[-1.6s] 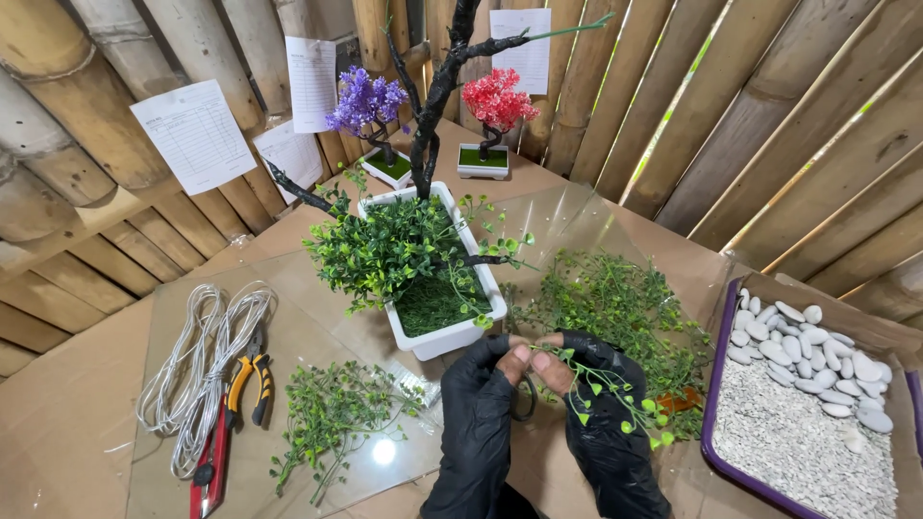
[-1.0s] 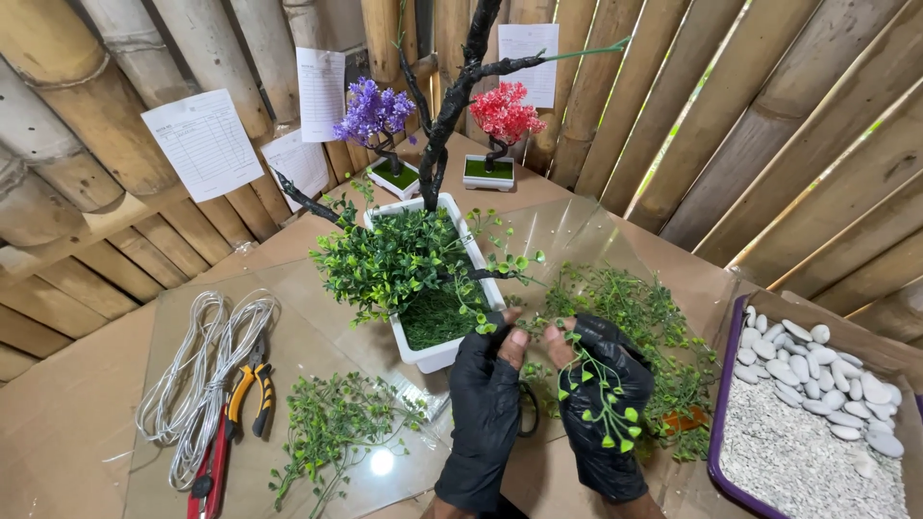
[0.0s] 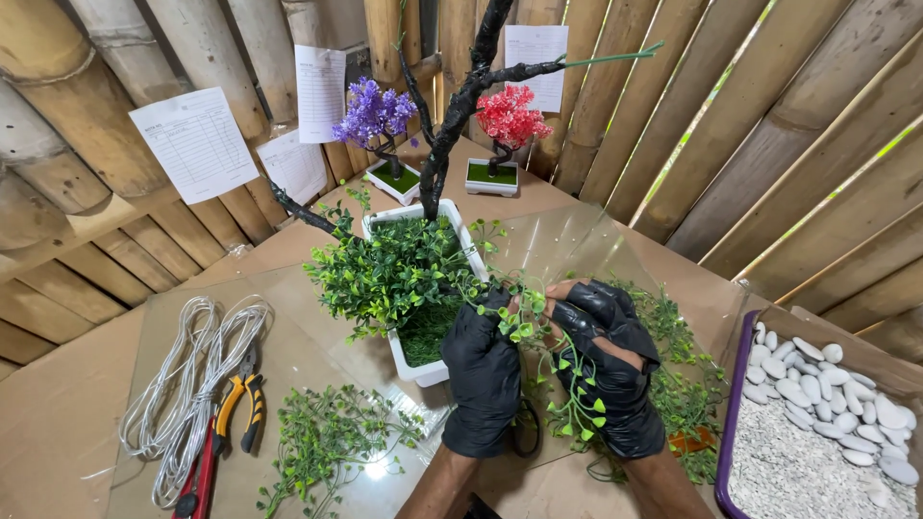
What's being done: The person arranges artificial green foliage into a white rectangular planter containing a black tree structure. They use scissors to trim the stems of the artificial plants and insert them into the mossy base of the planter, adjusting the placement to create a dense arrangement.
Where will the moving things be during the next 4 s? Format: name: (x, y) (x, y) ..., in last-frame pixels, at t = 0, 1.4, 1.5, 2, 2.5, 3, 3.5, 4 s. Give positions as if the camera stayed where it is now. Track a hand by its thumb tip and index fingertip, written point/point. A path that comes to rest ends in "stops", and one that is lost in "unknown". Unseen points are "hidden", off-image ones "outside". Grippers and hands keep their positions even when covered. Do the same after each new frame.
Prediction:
trailing green leaf sprig: (570, 372) (565, 373) (569, 374) (567, 372) (572, 372) (565, 370) (477, 414) (477, 414)
left hand: (495, 326)/(511, 290) (499, 329)/(513, 302) (501, 328)/(513, 303) (503, 322)/(513, 301) (503, 324)/(507, 297) (506, 324)/(509, 294) (497, 346)/(499, 311) (418, 384)/(381, 354)
right hand: (554, 315)/(549, 301) (550, 323)/(554, 291) (552, 318)/(554, 288) (564, 316)/(562, 285) (553, 328)/(553, 301) (560, 312)/(554, 287) (577, 339)/(568, 295) (513, 357)/(514, 331)

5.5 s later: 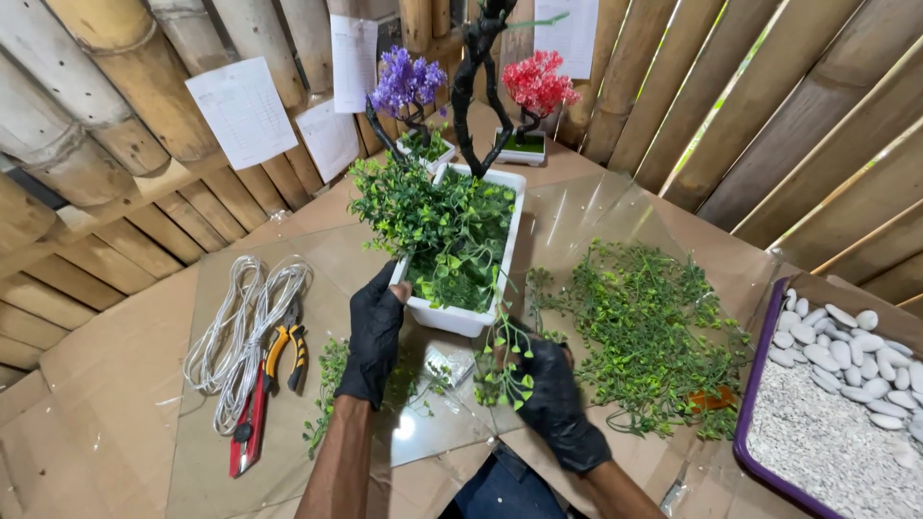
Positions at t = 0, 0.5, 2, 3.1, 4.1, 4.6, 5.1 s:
trailing green leaf sprig: hidden hidden hidden hidden (600, 301) (635, 279) (626, 296)
left hand: (404, 283)/(394, 262) (404, 279)/(389, 260) (411, 288)/(400, 270) (405, 292)/(397, 274) (408, 282)/(396, 263) (405, 292)/(394, 277) (518, 399)/(503, 375)
right hand: (530, 352)/(506, 327) (482, 383)/(492, 353) (621, 331)/(608, 326) (620, 336)/(605, 334) (580, 257)/(591, 241) (652, 217)/(660, 211) (648, 242)/(651, 233)

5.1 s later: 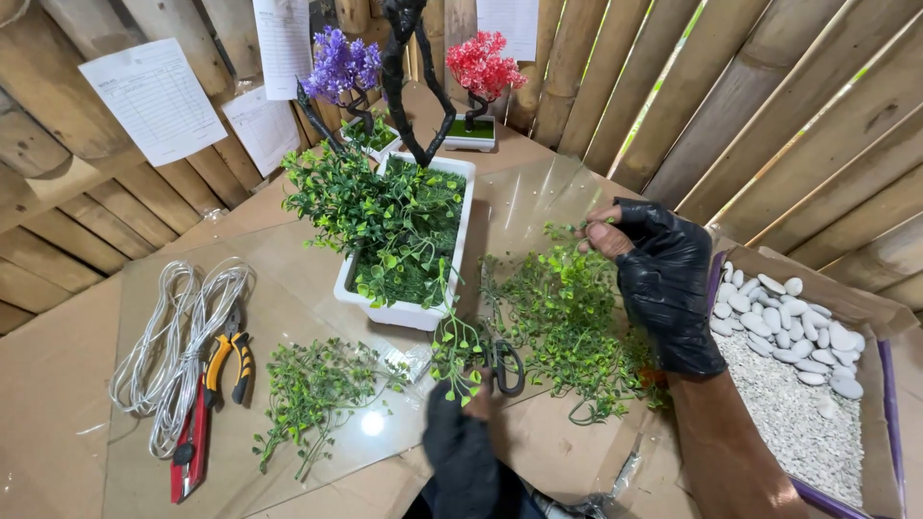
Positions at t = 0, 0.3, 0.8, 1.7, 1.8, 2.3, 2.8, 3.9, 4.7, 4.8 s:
trailing green leaf sprig: (573, 281) (565, 303) (581, 290) (580, 345) (557, 308) (557, 337) (578, 316) (528, 367) (516, 365) (516, 363)
left hand: (474, 390)/(458, 367) (571, 300)/(522, 248) (545, 297)/(489, 256) (507, 329)/(509, 321) (496, 324)/(496, 316) (484, 337)/(481, 327) (430, 315)/(441, 311) (462, 275)/(452, 276) stops
right hand: (591, 226)/(594, 217) (553, 264)/(560, 254) (601, 229)/(606, 218) (544, 315)/(527, 322) (529, 330)/(517, 318) (496, 327)/(494, 322) (504, 306)/(497, 323) (466, 296)/(475, 281) (458, 326)/(471, 299) (456, 327)/(469, 299)

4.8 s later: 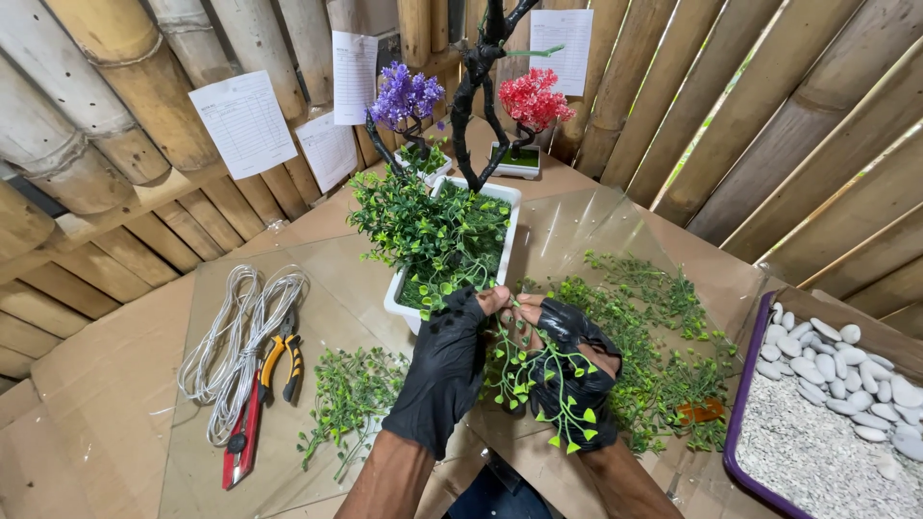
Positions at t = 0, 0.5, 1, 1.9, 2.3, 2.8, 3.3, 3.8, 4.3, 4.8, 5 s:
left hand: (505, 290)/(503, 296) (509, 287)/(506, 296) (496, 290)/(497, 297) (422, 333)/(442, 325) (405, 330)/(388, 302) (406, 302)/(395, 280) stops
right hand: (504, 339)/(517, 314) (498, 342)/(512, 309) (498, 337)/(515, 300) (559, 336)/(560, 324) (551, 363)/(547, 344) (552, 364)/(546, 349) (551, 368)/(550, 351) (549, 367)/(546, 352) (551, 366)/(549, 347) (578, 366)/(561, 346) (569, 366)/(558, 350)

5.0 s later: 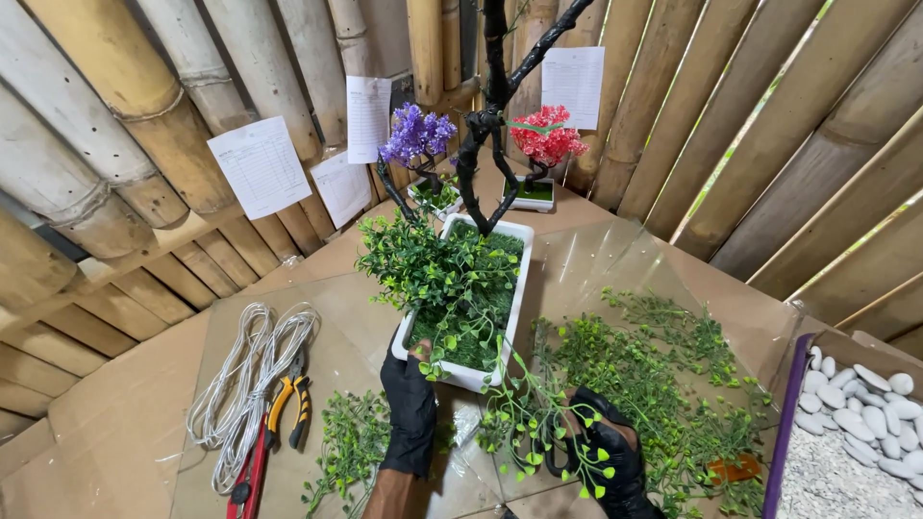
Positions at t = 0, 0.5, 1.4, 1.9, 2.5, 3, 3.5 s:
left hand: (418, 348)/(408, 326) (421, 350)/(414, 327) (421, 344)/(426, 345) (426, 340)/(426, 334) (424, 327)/(423, 311) (426, 337)/(421, 323) (423, 333)/(377, 297)
right hand: (588, 418)/(576, 399) (593, 423)/(582, 398) (571, 339)/(570, 322) (499, 293)/(514, 284) (503, 299)/(540, 288) (496, 299)/(515, 289) (502, 306)/(518, 286)

